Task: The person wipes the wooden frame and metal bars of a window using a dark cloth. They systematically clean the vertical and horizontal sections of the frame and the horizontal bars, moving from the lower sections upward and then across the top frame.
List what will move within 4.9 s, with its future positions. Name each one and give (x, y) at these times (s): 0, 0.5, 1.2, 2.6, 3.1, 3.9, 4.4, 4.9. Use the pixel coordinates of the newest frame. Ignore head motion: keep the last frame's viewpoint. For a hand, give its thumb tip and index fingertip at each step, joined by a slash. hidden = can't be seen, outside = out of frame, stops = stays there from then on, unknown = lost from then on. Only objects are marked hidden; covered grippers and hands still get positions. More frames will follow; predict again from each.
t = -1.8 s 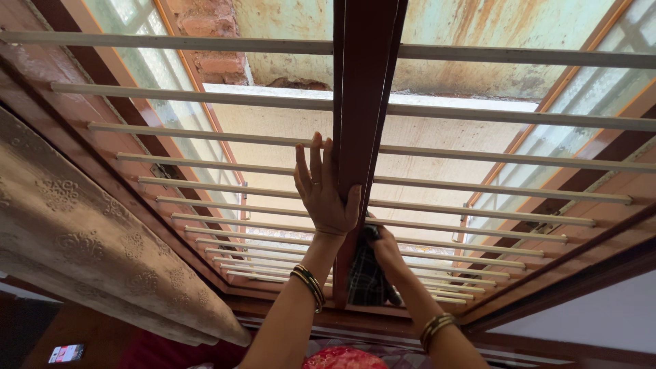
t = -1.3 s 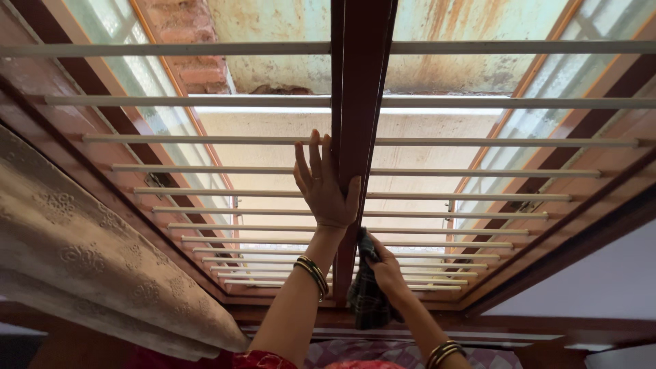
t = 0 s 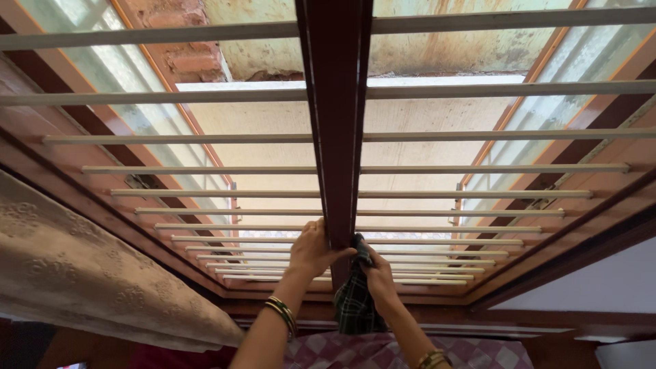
dark plaid cloth: (356, 295) (354, 295) (358, 272) (368, 217) (362, 234) (372, 224) (375, 222) (366, 237)
left hand: (356, 253)/(330, 222) (359, 255)/(328, 219) (361, 237)/(329, 204) (349, 186)/(326, 164) (343, 195)/(312, 177) (342, 202)/(314, 181) stops
right hand: (365, 263)/(359, 244) (364, 269)/(361, 243) (363, 248)/(362, 221) (361, 188)/(357, 163) (359, 222)/(364, 189) (365, 205)/(363, 179) (367, 204)/(369, 175) (360, 218)/(360, 196)

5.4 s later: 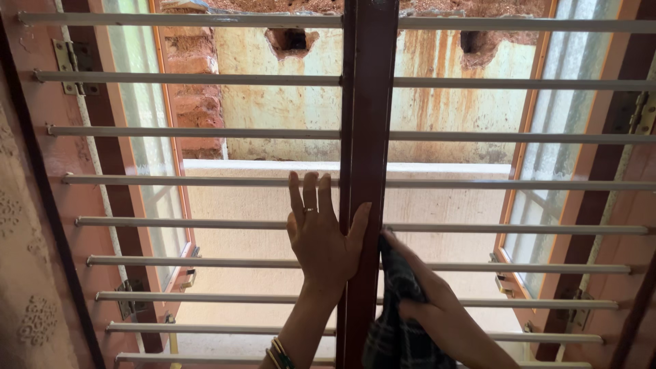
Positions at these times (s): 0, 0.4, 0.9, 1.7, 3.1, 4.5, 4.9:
dark plaid cloth: (401, 318) (406, 319) (408, 309) (386, 334) outside (397, 361) outside
left hand: (367, 202)/(325, 177) (365, 239)/(330, 213) (366, 242)/(331, 217) (368, 245)/(331, 219) (365, 248)/(330, 220) (369, 253)/(333, 225) (369, 255)/(333, 226)
right hand: (407, 314)/(393, 241) (404, 288)/(401, 258) (393, 252)/(376, 248) (391, 315)/(386, 272) (401, 364)/(386, 305) (389, 324)/(381, 308) (385, 364)/(377, 308)

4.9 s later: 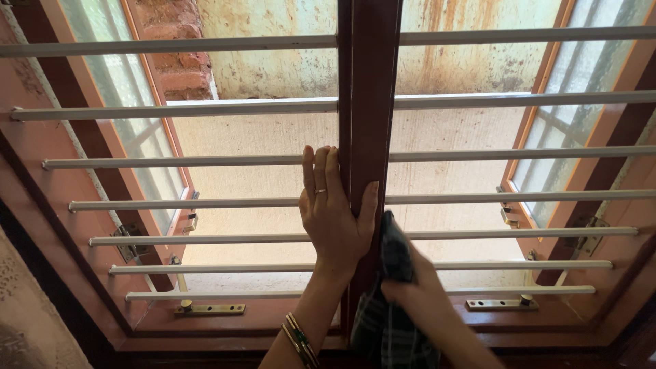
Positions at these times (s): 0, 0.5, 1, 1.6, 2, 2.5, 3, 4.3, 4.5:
dark plaid cloth: (390, 307) (392, 324) (383, 315) (386, 316) (377, 328) (378, 330) (379, 337) (370, 347) (384, 328)
left hand: (373, 184)/(332, 152) (370, 186)/(331, 154) (367, 221)/(328, 188) (363, 225)/(327, 193) stops
right hand: (388, 289)/(381, 237) (395, 320)/(387, 256) (383, 289)/(372, 265) (381, 289)/(374, 262) (380, 313)/(376, 261) (382, 323)/(377, 263) (379, 321)/(384, 288) (373, 336)/(364, 306) (376, 293)/(370, 292)

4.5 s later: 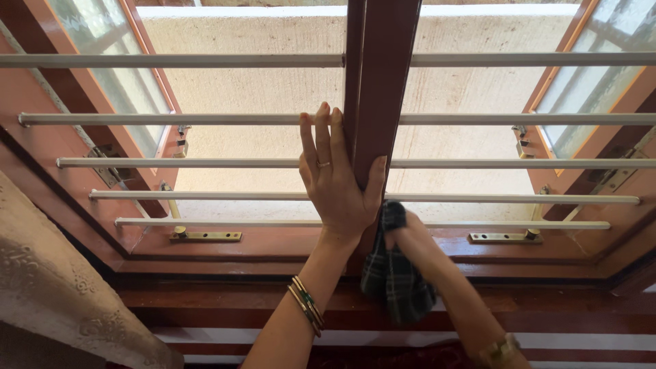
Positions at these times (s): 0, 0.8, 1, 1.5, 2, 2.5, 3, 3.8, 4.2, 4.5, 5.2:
dark plaid cloth: (396, 269) (385, 300) (385, 300) (392, 290) (384, 289) (383, 293) (384, 271) outside hidden hidden hidden
left hand: (382, 155)/(334, 115) (379, 152)/(333, 112) (378, 153)/(333, 113) (378, 152)/(332, 112) (379, 152)/(332, 110) (377, 151)/(332, 110) (379, 153)/(334, 111) outside unknown
right hand: (389, 232)/(382, 231) (383, 270)/(380, 259) (380, 269)/(375, 256) (382, 255)/(377, 250) (383, 260)/(379, 252) (377, 261)/(374, 254) (391, 259)/(396, 211) outside unknown

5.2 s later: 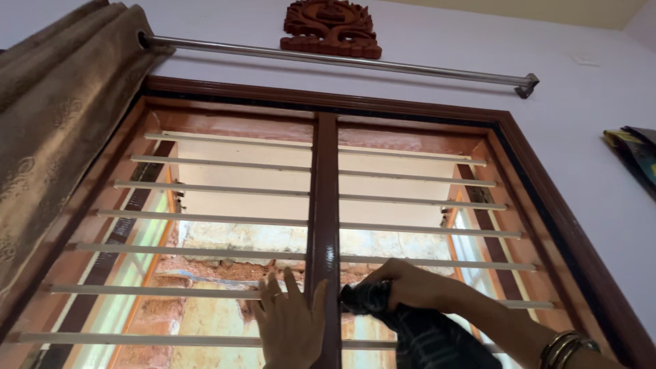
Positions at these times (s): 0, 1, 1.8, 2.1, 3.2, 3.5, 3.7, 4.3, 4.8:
dark plaid cloth: (420, 330) outside outside outside (469, 262) (396, 280) (519, 286) (373, 258) (446, 278)
left hand: (321, 285)/(282, 271) (440, 341)/(396, 298) outside outside (404, 242)/(390, 215) (376, 237)/(355, 200) (355, 252)/(351, 206) (372, 219)/(347, 196) (344, 244)/(338, 213)
right hand: (390, 300)/(364, 282) (644, 366)/(585, 335) outside outside (454, 223)/(449, 234) (409, 243)/(404, 247) (517, 244)/(519, 250) (382, 224)/(376, 228) (452, 248)/(446, 243)

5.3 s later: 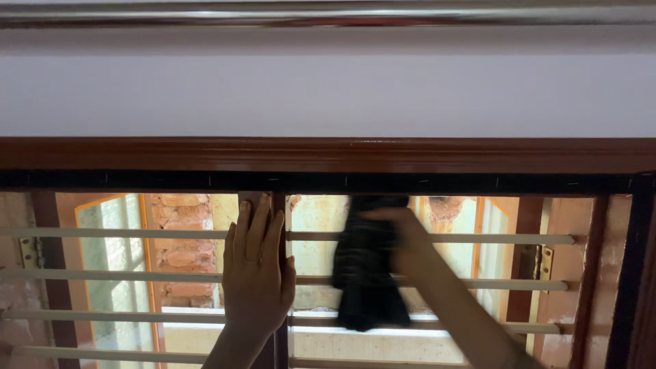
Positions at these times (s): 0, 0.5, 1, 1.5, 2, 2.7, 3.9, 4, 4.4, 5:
dark plaid cloth: (369, 264) (489, 254) (508, 254) (407, 266) (430, 268) (389, 244) (574, 290) (569, 292) (554, 332) (599, 342)
left hand: (293, 255)/(278, 215) (285, 257)/(272, 217) (282, 255)/(271, 217) (278, 254)/(272, 218) (266, 249)/(263, 217) (268, 250)/(264, 217) (375, 262)/(360, 228) (377, 259)/(360, 228) (368, 261)/(357, 229) (371, 248)/(357, 218)
right hand: (378, 214)/(373, 214) (505, 229)/(493, 208) (535, 201)/(533, 200) (403, 221)/(407, 206) (440, 230)/(434, 216) (312, 233)/(294, 208) (576, 229)/(570, 194) (573, 233)/(584, 200) (563, 253)/(580, 248) (608, 305)/(584, 257)

